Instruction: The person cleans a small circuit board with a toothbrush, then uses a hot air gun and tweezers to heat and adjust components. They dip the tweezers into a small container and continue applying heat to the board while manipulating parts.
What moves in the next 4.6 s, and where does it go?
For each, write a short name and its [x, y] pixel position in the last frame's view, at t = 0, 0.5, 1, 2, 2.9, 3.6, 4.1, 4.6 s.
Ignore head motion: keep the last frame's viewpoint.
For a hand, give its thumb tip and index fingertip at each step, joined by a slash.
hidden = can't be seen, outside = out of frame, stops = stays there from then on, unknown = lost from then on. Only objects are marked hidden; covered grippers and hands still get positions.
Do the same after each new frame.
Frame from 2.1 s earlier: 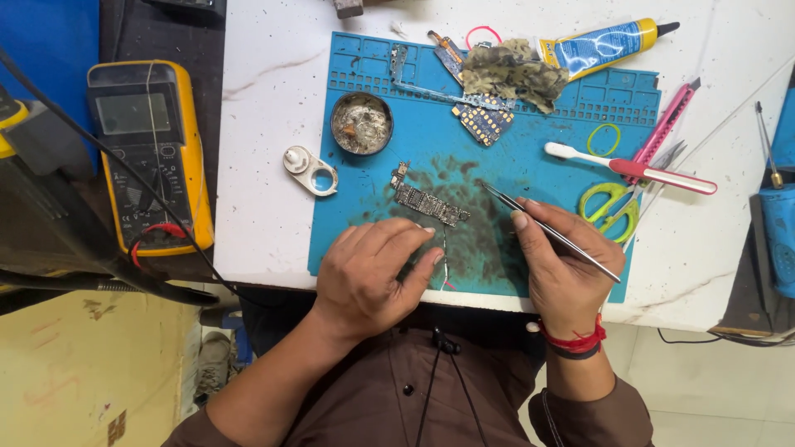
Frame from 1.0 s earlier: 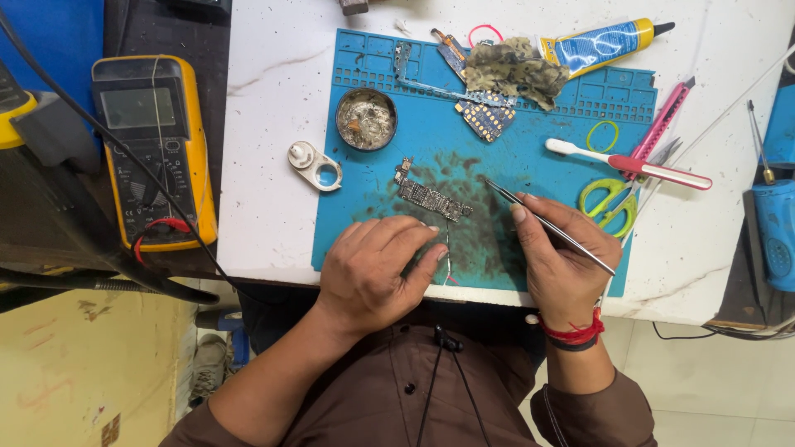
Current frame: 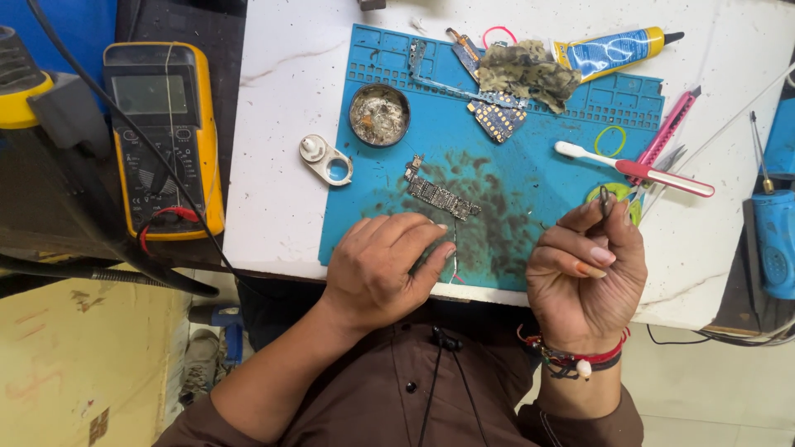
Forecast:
metal tweezers: [606, 205] [543, 236] [535, 232] [527, 238] [530, 239] [545, 234] [556, 234] hidden
black and yellow hot air gun: [32, 133] [32, 133] [32, 133] [32, 133] [32, 133] [32, 133] [30, 125] [224, 183]
left hand: [448, 249]/[440, 231] [448, 248]/[439, 230] [448, 249]/[439, 230] [492, 269]/[457, 186] [491, 266]/[459, 184] [391, 268]/[359, 234] [119, 206]/[113, 206] [243, 272]/[193, 258]
right hand: [626, 214]/[617, 220] [515, 222]/[522, 205] [503, 215]/[512, 198] [499, 223]/[510, 205] [499, 222]/[511, 206] [518, 216]/[534, 199] [533, 220]/[547, 200] [404, 321]/[411, 338]

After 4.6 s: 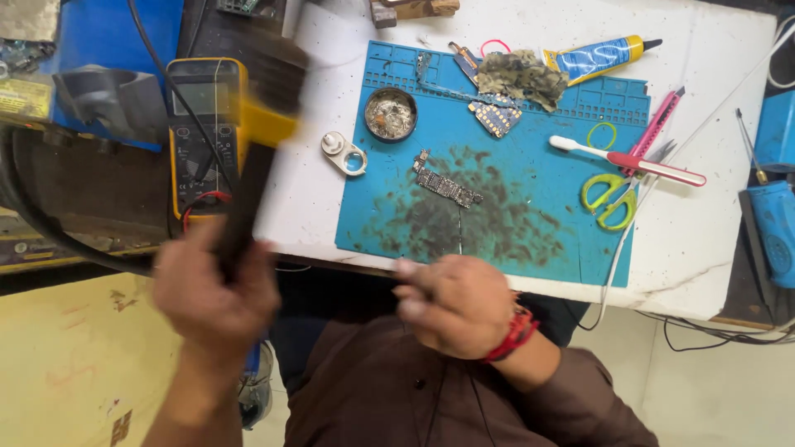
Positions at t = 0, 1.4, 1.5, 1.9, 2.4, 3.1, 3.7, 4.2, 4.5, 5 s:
metal tweezers: hidden [567, 219] [554, 215] [537, 216] [534, 217] [534, 217] [535, 216] [538, 217] [534, 225] [531, 234]
black and yellow hot air gun: [258, 155] [337, 204] [341, 198] [345, 200] [342, 194] [342, 203] [335, 204] [338, 173] [381, 108] [390, 115]
left hand: [269, 235]/[228, 222] [398, 196]/[364, 188] [406, 177]/[377, 188] [406, 182]/[376, 205] [362, 165]/[349, 200] [348, 179]/[338, 208] [344, 184]/[334, 211] [338, 132]/[331, 161] [382, 45]/[377, 78] [398, 51]/[387, 90]
right hand: [406, 285]/[411, 291] [540, 216]/[555, 193] [531, 214]/[541, 195] [511, 208]/[519, 193] [508, 209]/[515, 194] [508, 210]/[515, 195] [509, 211]/[515, 195] [513, 213]/[519, 196] [509, 220]/[514, 203] [506, 230]/[510, 213]

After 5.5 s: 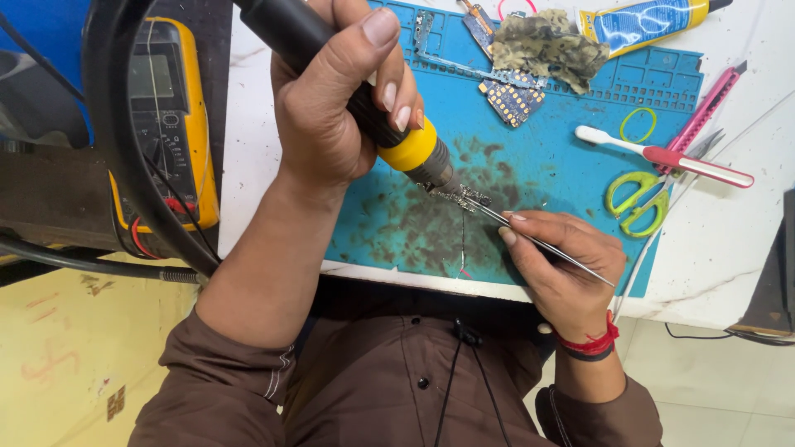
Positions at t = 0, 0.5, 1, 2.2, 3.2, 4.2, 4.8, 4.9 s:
metal tweezers: [538, 241] [538, 242] [541, 242] [571, 281] [573, 282] [558, 293] stops
black and yellow hot air gun: [366, 108] [368, 109] [366, 109] [353, 113] stops
left hand: [376, 23]/[363, 76] [377, 25]/[368, 79] [374, 26]/[368, 77] [332, 21]/[343, 81] [318, 17]/[327, 82] stops
right hand: [509, 235]/[514, 220] [507, 235]/[514, 219] [510, 233]/[516, 218] [546, 262]/[554, 258] [545, 261]/[553, 258] [534, 267]/[546, 268] stops

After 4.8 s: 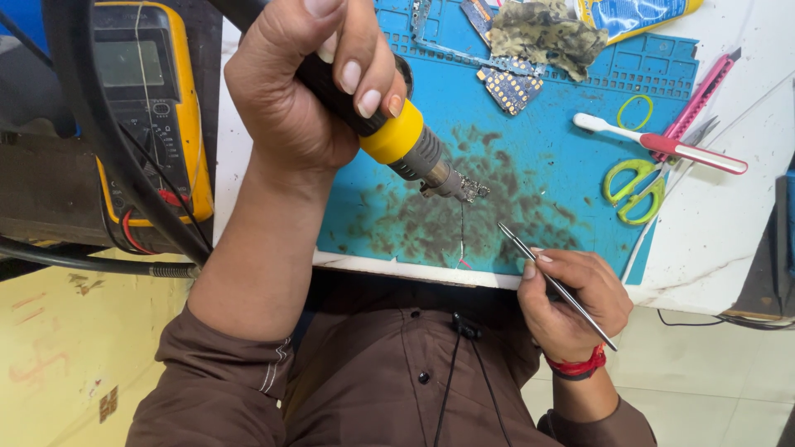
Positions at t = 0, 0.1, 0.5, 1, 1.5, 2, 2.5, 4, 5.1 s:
metal tweezers: [556, 286] [556, 286] [565, 276] [566, 262] [559, 264] [561, 265] [558, 266] [571, 249] [544, 227]
right hand: [532, 258]/[544, 259] [531, 259]/[543, 259] [538, 252]/[547, 246] [538, 244]/[549, 237] [531, 245]/[543, 239] [533, 246]/[545, 240] [530, 247]/[543, 242] [542, 241]/[548, 231] [513, 220]/[518, 208]

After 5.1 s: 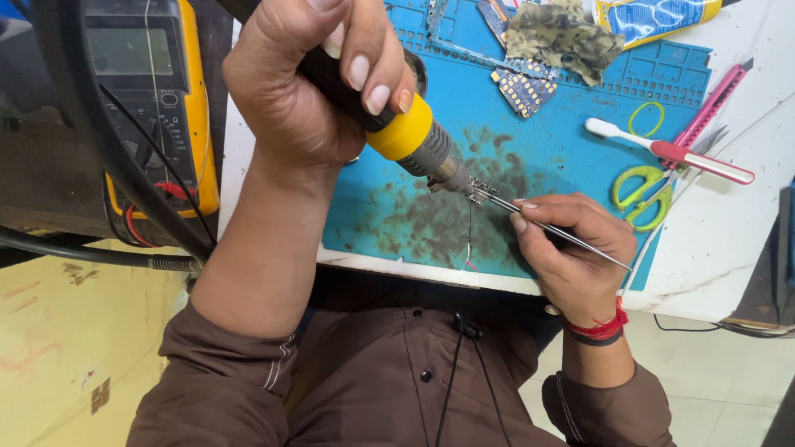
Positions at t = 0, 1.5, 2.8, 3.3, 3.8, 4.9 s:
metal tweezers: [553, 230] [550, 238] [547, 239] [537, 242] stops
black and yellow hot air gun: [354, 92] [332, 90] [358, 90] [379, 104] [386, 105] [392, 103]
left hand: outside/[325, 63] outside/[299, 61] [338, 5]/[351, 74] [390, 33]/[379, 86] [407, 43]/[391, 83] [416, 45]/[397, 83]

